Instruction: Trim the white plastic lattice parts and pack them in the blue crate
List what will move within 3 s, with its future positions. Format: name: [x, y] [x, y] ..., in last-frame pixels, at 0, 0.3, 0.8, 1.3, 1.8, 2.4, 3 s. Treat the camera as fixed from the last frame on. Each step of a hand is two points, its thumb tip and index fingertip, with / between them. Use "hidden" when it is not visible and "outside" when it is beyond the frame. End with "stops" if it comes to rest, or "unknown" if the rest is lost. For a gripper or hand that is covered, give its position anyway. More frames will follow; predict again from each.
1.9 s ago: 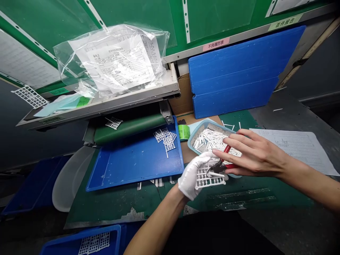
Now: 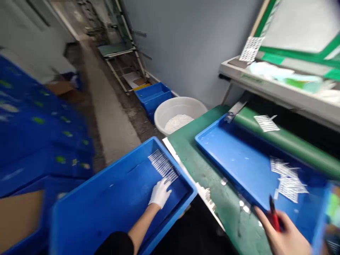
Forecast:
red-handled cutters: hidden [280, 122] [277, 158] [334, 219] outside outside outside
white plastic lattice: [267, 123] [264, 122] [265, 149] [278, 239] outside outside outside
left hand: [171, 188]/[172, 181] [168, 179]/[172, 176] [171, 182]/[174, 179] [307, 215]/[312, 211] outside outside outside

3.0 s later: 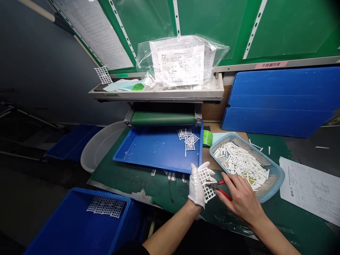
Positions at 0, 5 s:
red-handled cutters: [219, 188] [229, 184]
left hand: [193, 163]/[208, 163] [194, 143]/[192, 146]
right hand: [218, 192]/[222, 174] [226, 185]/[232, 175]

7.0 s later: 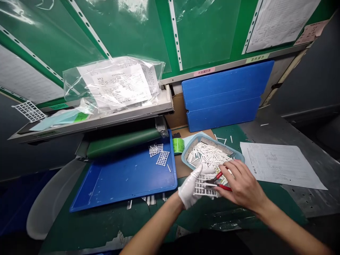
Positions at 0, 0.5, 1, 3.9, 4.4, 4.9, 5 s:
red-handled cutters: [217, 181] [214, 174] [218, 187] hidden hidden [166, 198] [149, 194]
white plastic lattice: [206, 185] [206, 171] [207, 199] hidden hidden hidden hidden
white plastic lattice: hidden hidden hidden hidden hidden [114, 173] [117, 191]
left hand: [201, 165]/[215, 171] [205, 163]/[206, 159] [210, 171]/[223, 189] [122, 160]/[126, 159] unknown
right hand: [217, 187]/[219, 168] [214, 173]/[221, 178] [219, 194]/[216, 170] unknown

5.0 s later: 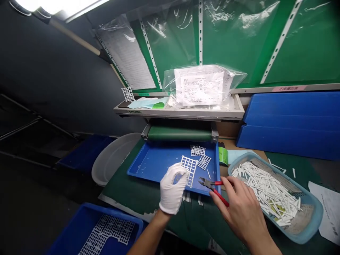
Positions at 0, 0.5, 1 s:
red-handled cutters: [212, 186] [217, 197] [218, 202]
white plastic lattice: [188, 171] [203, 185] [211, 197]
left hand: [186, 175]/[186, 174] [205, 195]/[207, 190] [204, 210]/[209, 190]
right hand: [215, 196]/[222, 181] [219, 203]/[227, 188] [221, 208]/[228, 195]

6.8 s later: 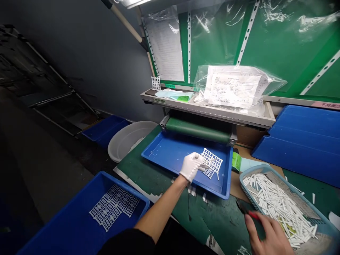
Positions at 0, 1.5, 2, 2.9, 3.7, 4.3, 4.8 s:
red-handled cutters: [249, 213] [315, 234] [307, 221] [313, 222] [202, 197] [176, 203] [173, 207]
white plastic lattice: [211, 162] [281, 236] [293, 216] [297, 208] [184, 191] [166, 197] [165, 199]
left hand: [204, 157]/[203, 161] [304, 216]/[308, 226] [297, 196]/[316, 212] [287, 183]/[308, 194] [185, 179]/[186, 177] [164, 186]/[165, 182] [161, 190]/[163, 185]
right hand: [241, 213]/[248, 207] [316, 251]/[315, 212] [309, 223]/[321, 223] [316, 230]/[329, 214] [186, 197]/[195, 202] [167, 205]/[174, 210] [163, 210]/[170, 212]

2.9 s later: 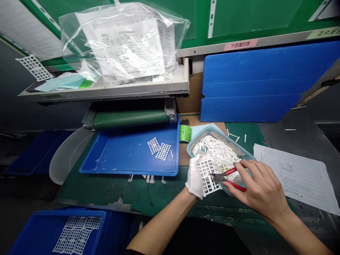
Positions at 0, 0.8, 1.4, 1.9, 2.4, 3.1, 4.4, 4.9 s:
red-handled cutters: [226, 177] [125, 209] [107, 224] [103, 232] [137, 217] [168, 192] [145, 203] [163, 204]
white plastic lattice: [209, 176] [107, 211] [96, 223] [95, 225] [24, 171] hidden hidden hidden
white plastic lattice: [154, 146] [154, 146] [154, 146] [154, 146] [154, 146] [149, 149] [142, 195] [156, 205]
left hand: [204, 153]/[218, 158] [101, 200]/[110, 192] [89, 213]/[95, 205] [88, 218]/[96, 208] [32, 179]/[53, 173] [143, 151]/[142, 150] [122, 175]/[142, 193] [150, 177]/[165, 215]
right hand: [228, 183]/[235, 166] [106, 219]/[125, 214] [96, 233]/[107, 232] [90, 243]/[105, 235] [127, 233]/[143, 221] [165, 201]/[171, 186] [153, 205]/[147, 191] [170, 209]/[169, 183]

